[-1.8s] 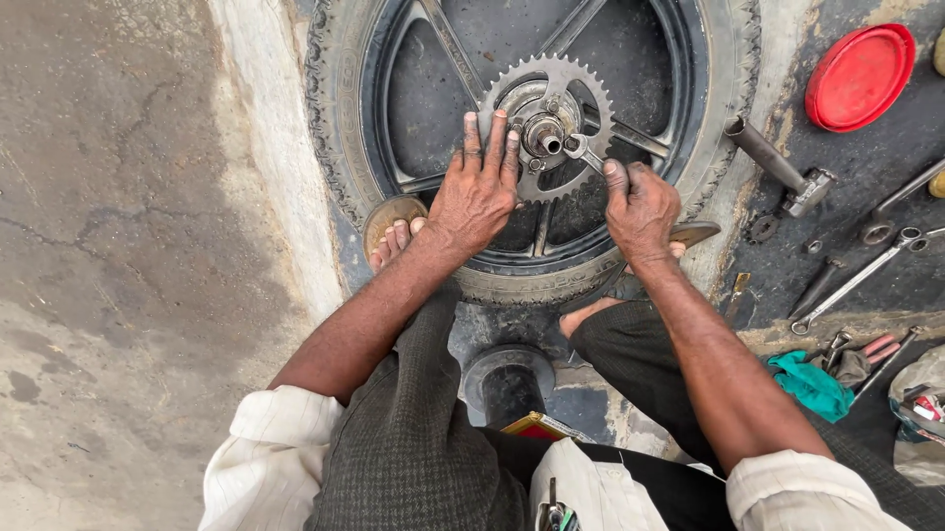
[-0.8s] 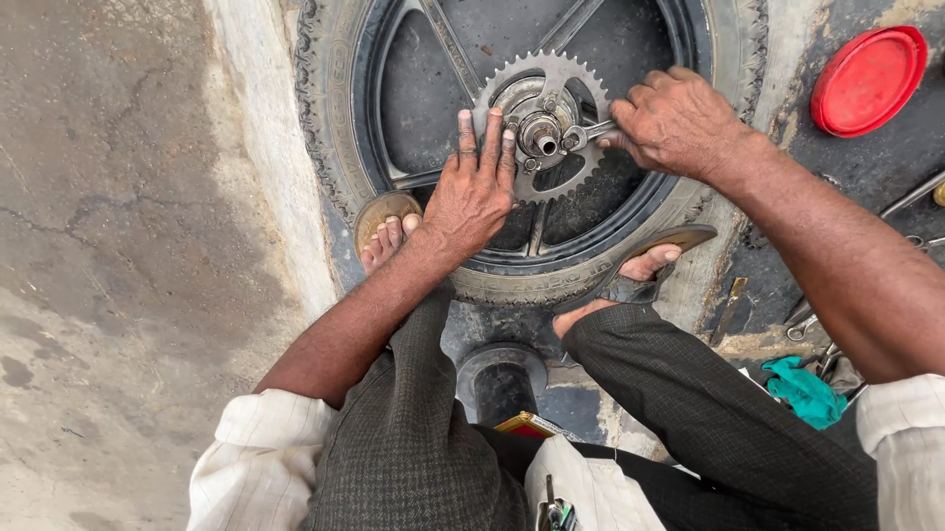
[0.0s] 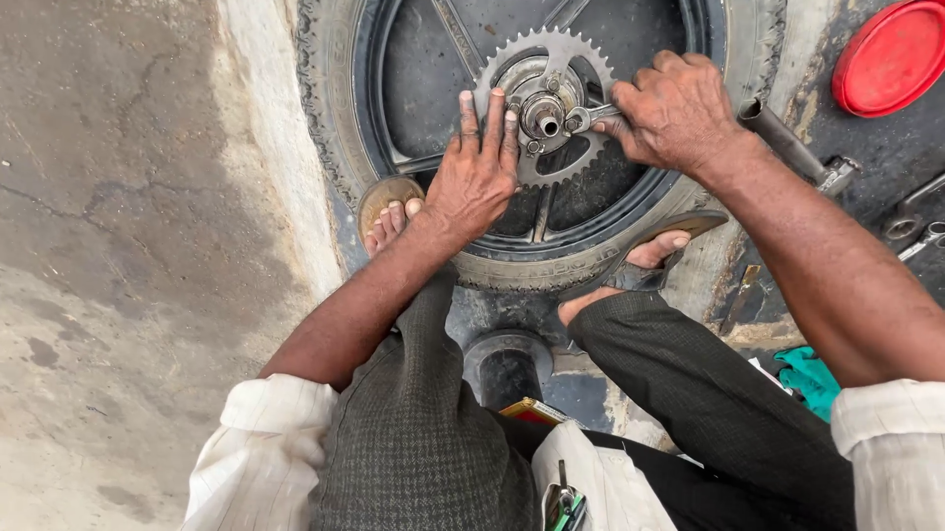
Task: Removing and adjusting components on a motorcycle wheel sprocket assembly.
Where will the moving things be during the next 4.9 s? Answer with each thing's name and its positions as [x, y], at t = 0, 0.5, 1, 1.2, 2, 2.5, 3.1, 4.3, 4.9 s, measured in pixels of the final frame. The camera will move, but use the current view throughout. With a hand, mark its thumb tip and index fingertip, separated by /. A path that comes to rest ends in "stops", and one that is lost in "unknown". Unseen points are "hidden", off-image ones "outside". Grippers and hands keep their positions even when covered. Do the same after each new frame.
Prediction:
small steel combination wrench: [608, 112] [609, 132] [610, 124] [611, 137] [609, 145] [603, 140] [624, 154] [604, 153] [583, 160]
hammer with hollow steel pipe handle: [794, 152] [794, 152] [794, 152] [794, 152] [794, 152] [794, 152] [795, 167] [698, 214] [725, 197]
left hand: [498, 165]/[503, 115] [502, 171]/[505, 119] [516, 179]/[509, 121] [518, 185]/[507, 122] [502, 172]/[512, 117] [567, 150]/[565, 143] [585, 158]/[589, 122] [567, 146]/[558, 140] [565, 139]/[577, 113]
right hand: [595, 134]/[625, 100] [592, 142]/[631, 129] [594, 144]/[632, 128] [589, 147]/[632, 130] [582, 147]/[628, 131] [591, 150]/[634, 121] [770, 198]/[813, 154] [704, 245]/[716, 223] [710, 228]/[727, 205]

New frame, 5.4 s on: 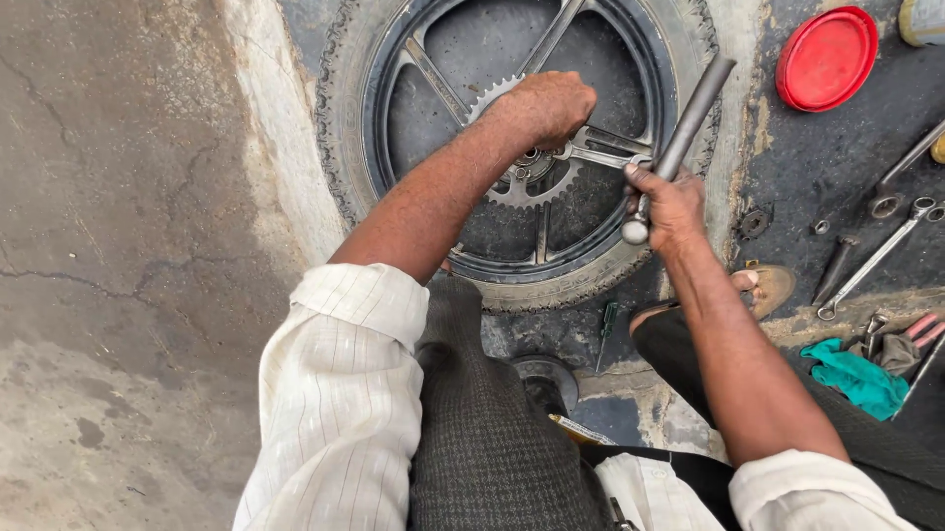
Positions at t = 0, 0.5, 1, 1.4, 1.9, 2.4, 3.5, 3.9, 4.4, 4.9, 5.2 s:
small steel combination wrench: [602, 158] [606, 152] [604, 154] [606, 151] [616, 161] [639, 168] [601, 171] [598, 173] [595, 174] [591, 157] hidden
hammer with hollow steel pipe handle: [678, 149] [682, 135] [676, 135] [672, 142] [685, 153] [734, 221] [667, 240] [625, 270] [654, 265] [730, 206] [760, 155]
left hand: [559, 132]/[566, 126] [563, 125]/[567, 124] [584, 114]/[576, 114] [623, 190]/[628, 149] [635, 170]/[640, 147] [620, 180]/[623, 149] [640, 210]/[611, 159] [646, 218]/[633, 155] [666, 215]/[625, 185] [683, 150]/[637, 146] [674, 116]/[633, 127]
right hand: [626, 169]/[639, 167] [636, 162]/[648, 159] [628, 163]/[644, 160] [633, 164]/[640, 164] [645, 178]/[656, 177] [734, 252]/[743, 232] [656, 274]/[660, 269] [608, 294]/[613, 292] [642, 297]/[646, 294] [726, 239]/[733, 234] [771, 198]/[782, 186]

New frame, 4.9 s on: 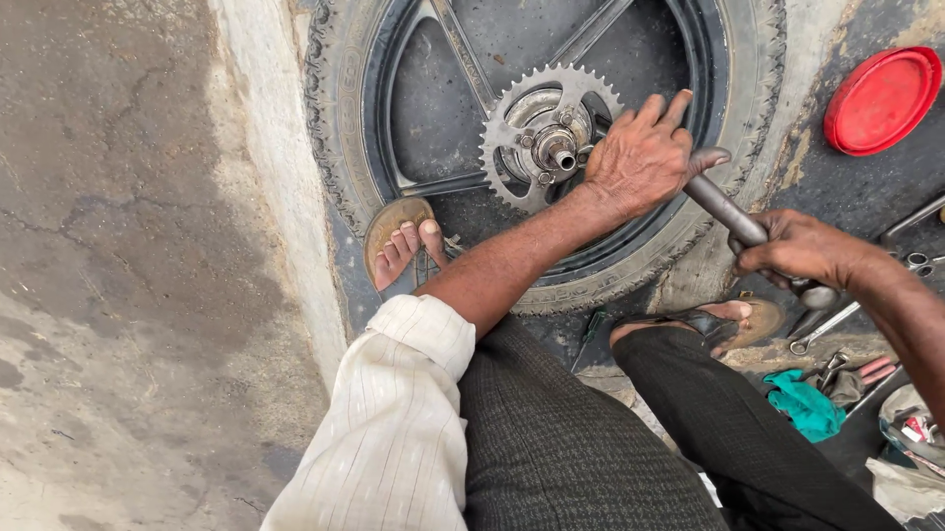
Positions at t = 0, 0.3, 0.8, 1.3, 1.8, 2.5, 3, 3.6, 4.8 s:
hammer with hollow steel pipe handle: [750, 233] [794, 182] [799, 192] [797, 185] [775, 208] [769, 210] [751, 219] [720, 244] [683, 282]
left hand: [722, 169]/[667, 152] [722, 130]/[668, 130] [722, 132]/[674, 134] [712, 130]/[666, 135] [710, 141]/[665, 145] [706, 143]/[661, 145] [700, 154]/[656, 152] [689, 170]/[647, 165] [686, 200]/[657, 185]
right hand: [736, 265]/[743, 260] [792, 229]/[806, 217] [787, 236]/[803, 224] [787, 232]/[801, 219] [765, 251]/[775, 239] [754, 252]/[765, 243] [740, 256]/[748, 249] [703, 281]/[707, 271] [665, 311]/[669, 302]

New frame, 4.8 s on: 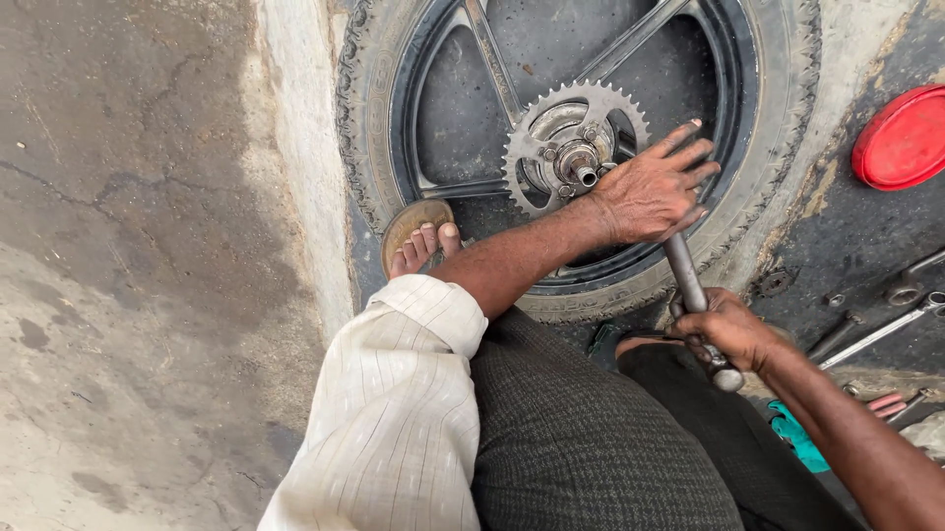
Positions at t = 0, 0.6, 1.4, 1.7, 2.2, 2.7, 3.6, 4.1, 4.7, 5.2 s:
small steel combination wrench: hidden hidden [623, 194] [617, 199] [620, 179] [633, 179] [655, 178] [659, 172] [644, 178] [645, 175]
hammer with hollow steel pipe handle: [695, 299] [640, 312] [746, 291] [711, 312] [782, 264] [825, 201] [783, 231] [798, 218] [776, 228] [766, 228]
left hand: [704, 216]/[675, 200] [657, 259]/[645, 236] [694, 215]/[678, 202] [690, 224]/[674, 212] [719, 164]/[686, 166] [722, 140]/[678, 143] [708, 181]/[669, 167] [703, 173]/[666, 163] [698, 181]/[663, 173] [700, 194]/[657, 172]
right hand: [675, 327]/[679, 318] [611, 337]/[618, 332] [724, 325]/[741, 322] [687, 340]/[701, 339] [749, 293]/[763, 289] [826, 254]/[838, 228] [769, 272]/[778, 260] [780, 269]/[793, 253] [764, 262]/[769, 252] [738, 266]/[756, 262]

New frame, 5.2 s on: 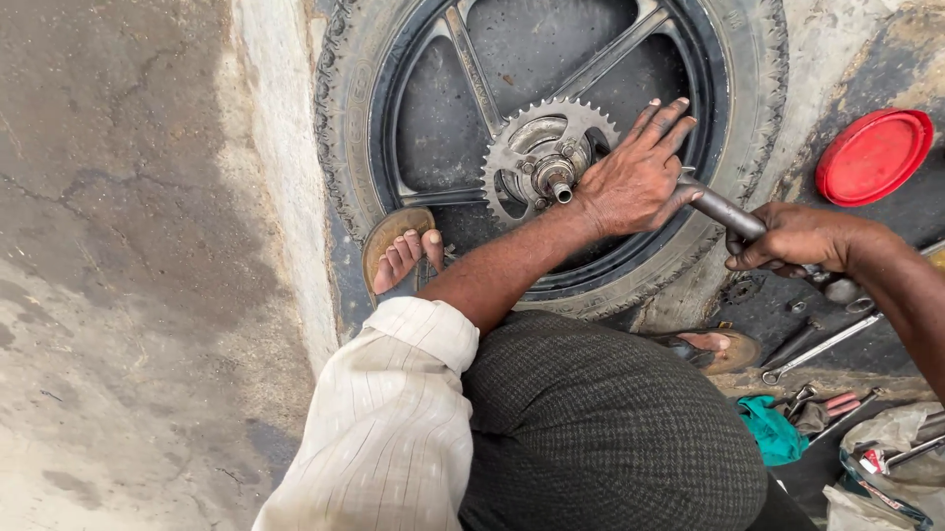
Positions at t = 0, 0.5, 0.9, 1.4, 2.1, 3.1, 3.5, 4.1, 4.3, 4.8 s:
small steel combination wrench: [642, 177] [623, 189] [614, 176] [631, 189] [629, 192] [636, 165] [635, 165] [624, 165] [625, 165] [616, 169]
hammer with hollow steel pipe handle: [758, 232] [684, 292] [693, 290] [693, 293] [723, 241] [726, 165] [780, 173] [718, 232] [681, 260] [653, 266]
left hand: [698, 196]/[655, 174] [671, 219]/[653, 194] [673, 217]/[666, 195] [641, 224]/[673, 197] [656, 235]/[667, 211] [654, 180]/[676, 154] [638, 183]/[670, 159] [632, 187]/[662, 164] [632, 192]/[667, 165] [645, 206]/[669, 168]
right hand: [730, 267]/[747, 264] [659, 313]/[665, 305] [662, 311]/[667, 305] [657, 310]/[668, 312] [670, 245]/[676, 233] [684, 173]/[693, 166] [723, 197]/[732, 187] [709, 260]/[711, 237] [652, 281]/[665, 277] [624, 278]/[631, 274]

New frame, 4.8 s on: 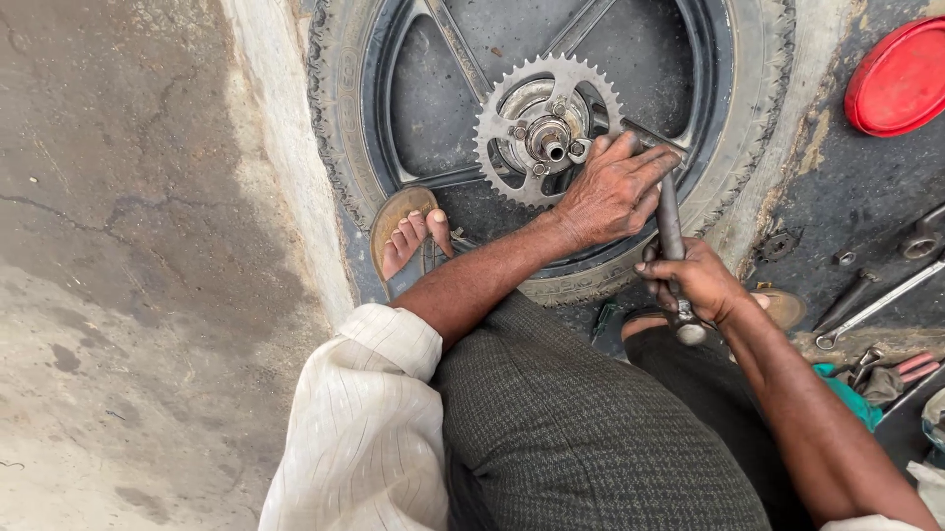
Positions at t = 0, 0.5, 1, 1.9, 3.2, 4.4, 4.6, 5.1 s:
hammer with hollow steel pipe handle: [673, 254] [654, 261] [629, 270] [756, 179] [725, 189] [744, 164] [741, 166] [691, 222]
left hand: [655, 193]/[677, 150] [653, 201]/[673, 164] [644, 210]/[668, 180] [655, 152]/[683, 98] [643, 162]/[670, 110] [643, 138]/[688, 97] [649, 138]/[691, 99] [665, 162]/[691, 131]
right hand: [643, 269]/[650, 263] [623, 268]/[632, 264] [600, 274]/[612, 270] [728, 216]/[743, 207] [697, 226]/[709, 220] [707, 195]/[723, 188] [704, 201]/[718, 194] [659, 240]/[667, 236]

